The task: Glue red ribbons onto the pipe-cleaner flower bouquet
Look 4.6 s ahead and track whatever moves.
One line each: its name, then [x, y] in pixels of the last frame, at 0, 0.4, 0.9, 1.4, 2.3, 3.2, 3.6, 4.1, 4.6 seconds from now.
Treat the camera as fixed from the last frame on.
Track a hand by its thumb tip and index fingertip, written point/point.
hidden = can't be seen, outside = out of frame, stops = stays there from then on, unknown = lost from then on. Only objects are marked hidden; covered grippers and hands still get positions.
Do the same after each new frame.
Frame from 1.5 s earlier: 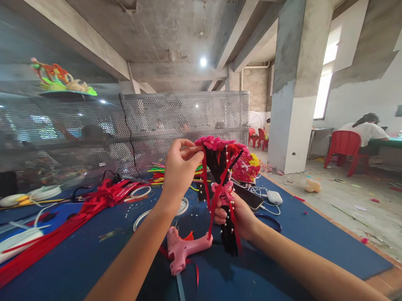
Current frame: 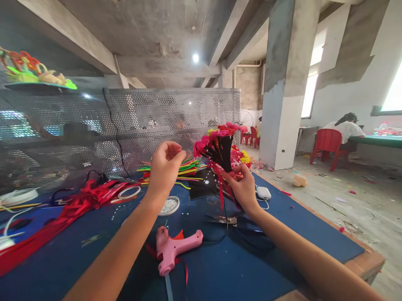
pink pipe-cleaner flower bouquet with black stems: [222, 156] [216, 185] [210, 190] [210, 190] [210, 190] [210, 190] [210, 190] [214, 187] [213, 168]
pink hot glue gun: [172, 247] [172, 247] [168, 243] [176, 228] [190, 203] [187, 216] [186, 224] [180, 236] [180, 236]
short red ribbon strip: hidden [103, 257] [98, 261] [102, 257] [123, 235] [121, 237] [116, 239] [121, 237] [130, 232]
left hand: [185, 152]/[180, 150] [146, 195]/[145, 196] [137, 220]/[141, 218] [141, 213]/[143, 214] [152, 213]/[154, 217] [152, 212]/[155, 215] [148, 207]/[148, 209] [139, 201]/[138, 201] [151, 200]/[151, 200]
right hand: [223, 172]/[232, 173] [218, 190]/[221, 188] [186, 241]/[174, 236] unknown

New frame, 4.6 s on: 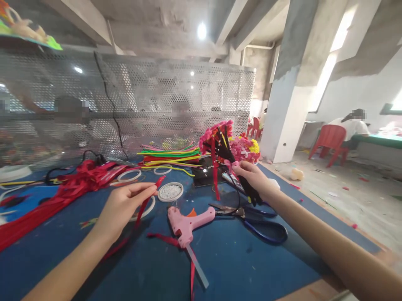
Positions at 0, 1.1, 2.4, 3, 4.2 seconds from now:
pink pipe-cleaner flower bouquet with black stems: [227, 156] [237, 147] [236, 152] [236, 152] [238, 149]
short red ribbon strip: [137, 222] [203, 183] [205, 178] [212, 165] [216, 157]
left hand: [158, 186]/[158, 186] [208, 130]/[206, 134] [209, 136]/[208, 138] [218, 131]/[215, 128] [230, 146]/[226, 153]

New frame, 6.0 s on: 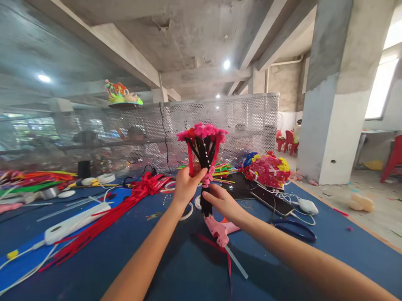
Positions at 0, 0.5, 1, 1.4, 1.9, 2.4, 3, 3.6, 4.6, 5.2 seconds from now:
pink pipe-cleaner flower bouquet with black stems: [205, 161] [234, 157] [229, 187] stops
pink hot glue gun: [219, 230] [219, 230] [219, 230] [221, 210] [237, 203] [237, 205] [237, 208] [228, 223] [226, 224] [227, 231]
short red ribbon strip: [225, 251] [225, 251] [225, 251] [218, 248] [207, 238] [184, 246] [185, 249] [187, 249] [187, 249] [179, 226]
left hand: [207, 167]/[207, 167] [193, 188]/[193, 186] [192, 233]/[193, 230] [192, 227]/[190, 231] [189, 209]/[191, 206] [188, 214]/[190, 207] [195, 216]/[195, 216] [199, 218]/[197, 219] [199, 217]/[198, 219] [184, 202]/[184, 201]
right hand: [202, 194]/[204, 194] [232, 180]/[235, 185] [234, 219]/[221, 207] [225, 217]/[221, 213] [227, 209]/[232, 216] [226, 210]/[232, 219] [226, 215]/[225, 217] [218, 227]/[216, 226] [219, 227]/[212, 217] [240, 203]/[236, 199]

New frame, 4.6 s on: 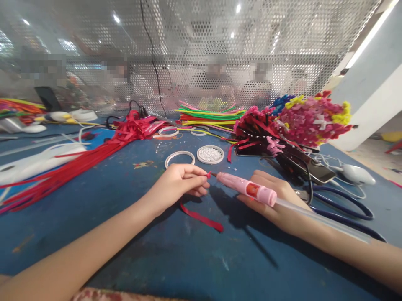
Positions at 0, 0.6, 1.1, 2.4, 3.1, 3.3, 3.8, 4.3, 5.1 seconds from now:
pink pipe-cleaner flower bouquet with black stems: [267, 140] [267, 140] [276, 138] [278, 126] [393, 61] outside outside outside outside
short red ribbon strip: [190, 213] [178, 188] [166, 176] [168, 184] [220, 153] [249, 144] [256, 124] [269, 117] [324, 118]
left hand: [209, 177]/[207, 178] [187, 153]/[187, 152] [167, 136]/[166, 135] [182, 149]/[183, 149] [254, 95]/[243, 99] [304, 45]/[280, 61] [308, 28]/[282, 44] [317, 17]/[293, 33] unknown
right hand: [240, 194]/[228, 179] [276, 165]/[267, 158] [285, 139]/[292, 140] [282, 149]/[281, 148] [330, 129]/[299, 149] [353, 126]/[304, 142] [336, 135]/[321, 139] [353, 130]/[327, 136] [336, 149]/[323, 158]

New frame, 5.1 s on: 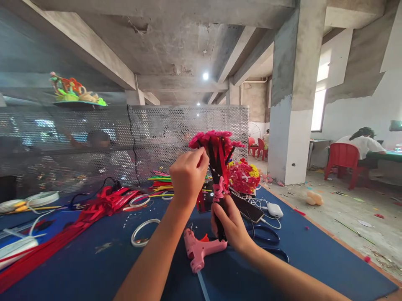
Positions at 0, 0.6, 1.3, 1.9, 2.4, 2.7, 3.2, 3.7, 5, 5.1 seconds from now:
pink pipe-cleaner flower bouquet with black stems: [217, 170] [215, 172] [216, 171] [225, 165] [234, 160] [228, 161] [202, 161] [200, 163] [213, 171] [216, 172]
short red ribbon strip: [200, 192] [199, 194] [203, 189] [207, 175] [221, 165] [210, 165] [189, 163] [186, 174] hidden hidden
left hand: [203, 152]/[205, 150] [199, 150]/[200, 148] [203, 151]/[205, 145] [207, 152]/[206, 150] [225, 170]/[225, 180] [236, 183]/[237, 182] [214, 172]/[214, 168] [210, 177]/[210, 174] [223, 192]/[219, 191] [225, 194]/[221, 193]
right hand: [214, 203]/[217, 207] [212, 206]/[215, 209] [212, 206]/[215, 208] [220, 195]/[224, 200] [231, 189]/[231, 183] [227, 192]/[226, 183] [220, 202]/[214, 197] [219, 205]/[212, 199] [225, 194]/[223, 184] [225, 193]/[222, 184]

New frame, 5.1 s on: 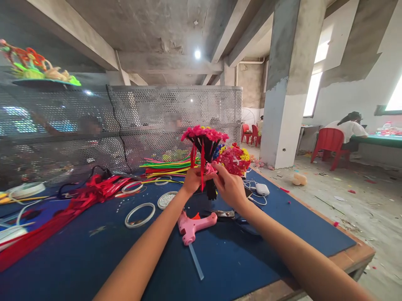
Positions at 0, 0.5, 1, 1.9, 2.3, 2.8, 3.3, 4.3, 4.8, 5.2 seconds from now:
pink pipe-cleaner flower bouquet with black stems: [207, 155] [212, 159] [208, 156] [199, 152] [194, 150] [186, 149] [197, 150] [197, 148] [201, 151] [204, 148]
right hand: [215, 175]/[212, 167] [220, 172]/[217, 173] [206, 191]/[198, 188] [212, 178]/[213, 181] [219, 169]/[220, 175] [239, 163]/[241, 168] [224, 168]/[222, 167] [211, 170]/[208, 161] [203, 180]/[204, 171] [207, 172]/[206, 173]

